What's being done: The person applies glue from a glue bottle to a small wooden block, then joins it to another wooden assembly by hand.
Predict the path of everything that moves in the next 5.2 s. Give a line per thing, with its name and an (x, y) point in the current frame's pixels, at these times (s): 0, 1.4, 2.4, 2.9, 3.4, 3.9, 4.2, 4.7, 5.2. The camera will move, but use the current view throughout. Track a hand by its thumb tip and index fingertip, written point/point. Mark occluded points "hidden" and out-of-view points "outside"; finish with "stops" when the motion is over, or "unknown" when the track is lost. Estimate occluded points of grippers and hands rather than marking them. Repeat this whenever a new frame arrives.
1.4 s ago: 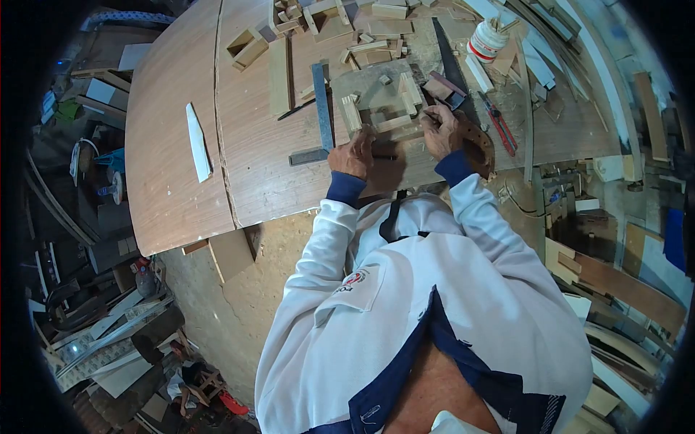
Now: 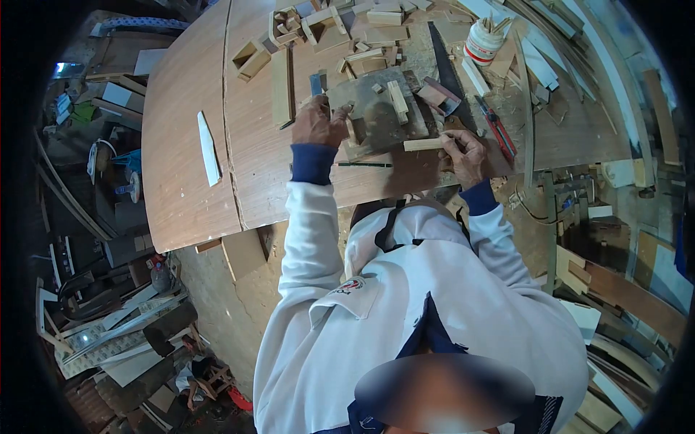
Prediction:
small wooden block: (351, 129) (350, 121) (326, 111) (343, 110) (348, 101) (339, 98) (361, 74) (372, 72) (363, 83)
long wooden glue stick: hidden hidden hidden (501, 25) (502, 16) (532, 23) (525, 48) (457, 82) (466, 83)
short flat wooden strip: (426, 144) (440, 133) (512, 93) hidden hidden hidden hidden hidden hidden
left hand: (346, 105)/(326, 100) (342, 123)/(338, 122) (339, 106)/(339, 88) (350, 103)/(349, 91) (353, 100)/(343, 87) (346, 99)/(344, 89) (364, 82)/(366, 64) (373, 82)/(381, 74) (367, 93)/(366, 71)
right hand: (445, 137)/(443, 135) (463, 126)/(458, 123) (509, 81)/(508, 97) (502, 21)/(508, 25) (502, 14)/(507, 20) (572, 29)/(566, 37) (586, 73)/(574, 71) (538, 110)/(530, 105) (530, 128)/(523, 121)

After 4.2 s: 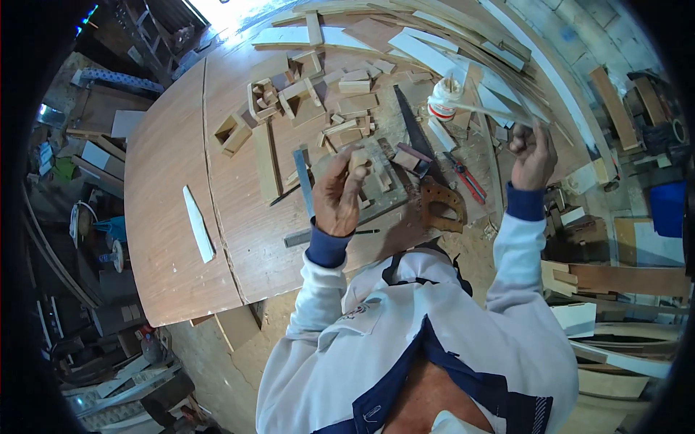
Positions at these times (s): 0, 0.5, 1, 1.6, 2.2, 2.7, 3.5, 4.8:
small wooden block: (357, 163) (370, 163) (363, 173) (364, 182) (354, 195) (363, 194) (384, 193) hidden
long wooden glue stick: (486, 111) (435, 157) (441, 156) (463, 140) (472, 95) (471, 88) hidden hidden
reddish sanding block: (413, 159) (413, 159) (413, 159) (413, 159) (413, 159) (413, 159) (408, 153) (491, 167)
left hand: (359, 169)/(358, 151) (370, 171)/(374, 162) (365, 181)/(361, 160) (364, 187)/(364, 167) (356, 204)/(349, 184) (370, 203)/(362, 184) (386, 204)/(378, 189) (469, 184)/(476, 175)
right hand: (539, 121)/(528, 121) (503, 168)/(495, 166) (497, 183)/(491, 179) (476, 188)/(469, 176) (487, 112)/(481, 111) (492, 84)/(494, 85) (411, 171)/(408, 145) (492, 190)/(484, 170)

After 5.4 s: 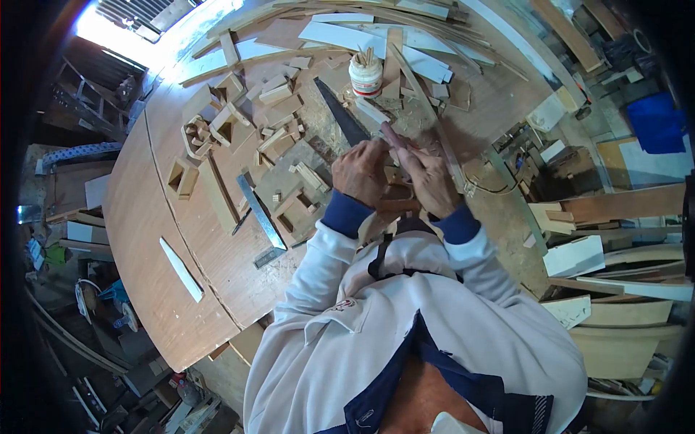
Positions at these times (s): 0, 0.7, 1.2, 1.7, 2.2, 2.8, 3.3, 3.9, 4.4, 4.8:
small wooden block: hidden (357, 145) (358, 143) (350, 154) (322, 143) (296, 144) (251, 169) (257, 172) (258, 165) (259, 164)
long wooden glue stick: hidden hidden hidden (368, 57) (390, 41) (360, 116) (301, 151) (301, 155) (303, 163) (315, 146)
reddish sanding block: (394, 139) (414, 121) (412, 122) stops
left hand: (385, 154)/(390, 145) (364, 151)/(361, 133) (365, 151)/(364, 135) (356, 160)/(356, 144) (327, 155)/(324, 140) (298, 153)/(304, 142) (253, 180)/(257, 165) (260, 183)/(266, 175) (262, 175)/(265, 164) (264, 175)/(263, 162)
right hand: (405, 151)/(396, 141) (415, 133)/(416, 119) (413, 134)/(418, 119) (375, 56)/(378, 43) (444, 23)/(435, 30) (431, 102)/(420, 106) (362, 155)/(359, 152) (349, 161)/(341, 150) (351, 167)/(342, 155) (359, 162)/(351, 147)

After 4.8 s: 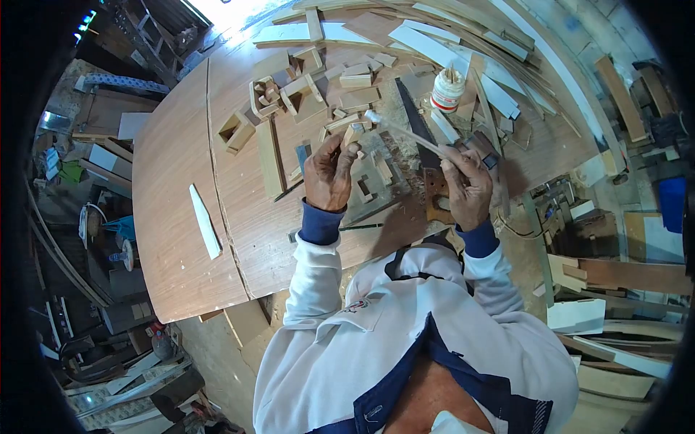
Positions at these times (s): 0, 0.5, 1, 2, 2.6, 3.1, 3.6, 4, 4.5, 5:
small wooden block: (352, 135) (351, 135) (352, 142) (340, 172) stops
long wooden glue stick: (410, 136) (410, 149) (397, 150) (447, 147) (456, 159) stops
left hand: (356, 146)/(355, 134) (353, 146)/(353, 136) (355, 153)/(352, 143) (336, 176)/(331, 164) (345, 178)/(342, 169) (352, 177)/(345, 169) (352, 178)/(343, 160) (349, 183)/(343, 177) stops
right hand: (447, 163)/(444, 148) (445, 177)/(442, 163) (435, 179)/(431, 165) (471, 176)/(469, 168) (477, 188)/(473, 183) stops

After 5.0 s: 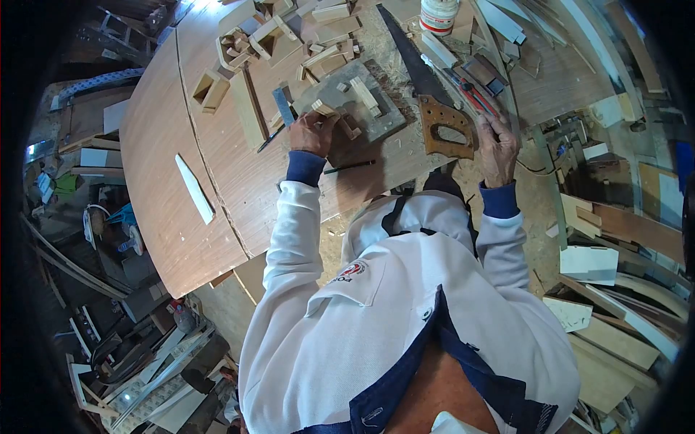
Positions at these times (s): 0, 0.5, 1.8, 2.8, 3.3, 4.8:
long wooden glue stick: (454, 86) (452, 86) (438, 85) (442, 87) (438, 77) outside
left hand: (334, 119)/(329, 113) (335, 118)/(330, 114) (334, 124)/(329, 109) (335, 118)/(332, 113) (322, 128)/(315, 117) (323, 138)/(311, 122)
right hand: (483, 117)/(480, 110) (481, 119)/(477, 113) (471, 116)/(467, 114) (472, 118)/(469, 117) (468, 113)/(460, 111) (457, 11)/(465, 14)

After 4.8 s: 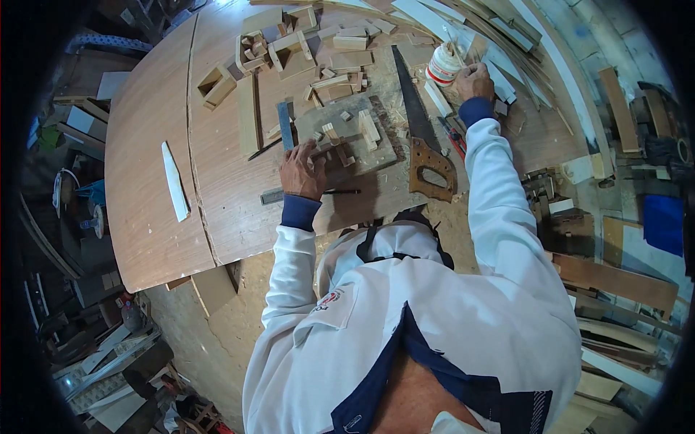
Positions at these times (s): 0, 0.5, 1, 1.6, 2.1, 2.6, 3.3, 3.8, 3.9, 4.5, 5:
small U-shaped wooden assembly: (336, 152) (336, 152) (336, 152) (336, 152) (333, 162) (334, 162) (335, 162) (327, 157) (326, 157) (317, 155) (318, 155)
left hand: (320, 160)/(313, 142) (311, 157)/(307, 142) (325, 151)/(327, 144) (320, 149)/(320, 149) (318, 155)/(318, 153) (317, 154)/(319, 150) (315, 155)/(320, 150) (329, 178)/(314, 147) (330, 179)/(313, 147) (333, 179)/(317, 148) (335, 184)/(316, 152)
right hand: (465, 67)/(470, 71) (470, 82)/(477, 79) (379, 171)/(379, 168) (357, 170)/(358, 163) (341, 160)/(342, 142) (327, 150)/(333, 139) (333, 149)/(335, 139) stops

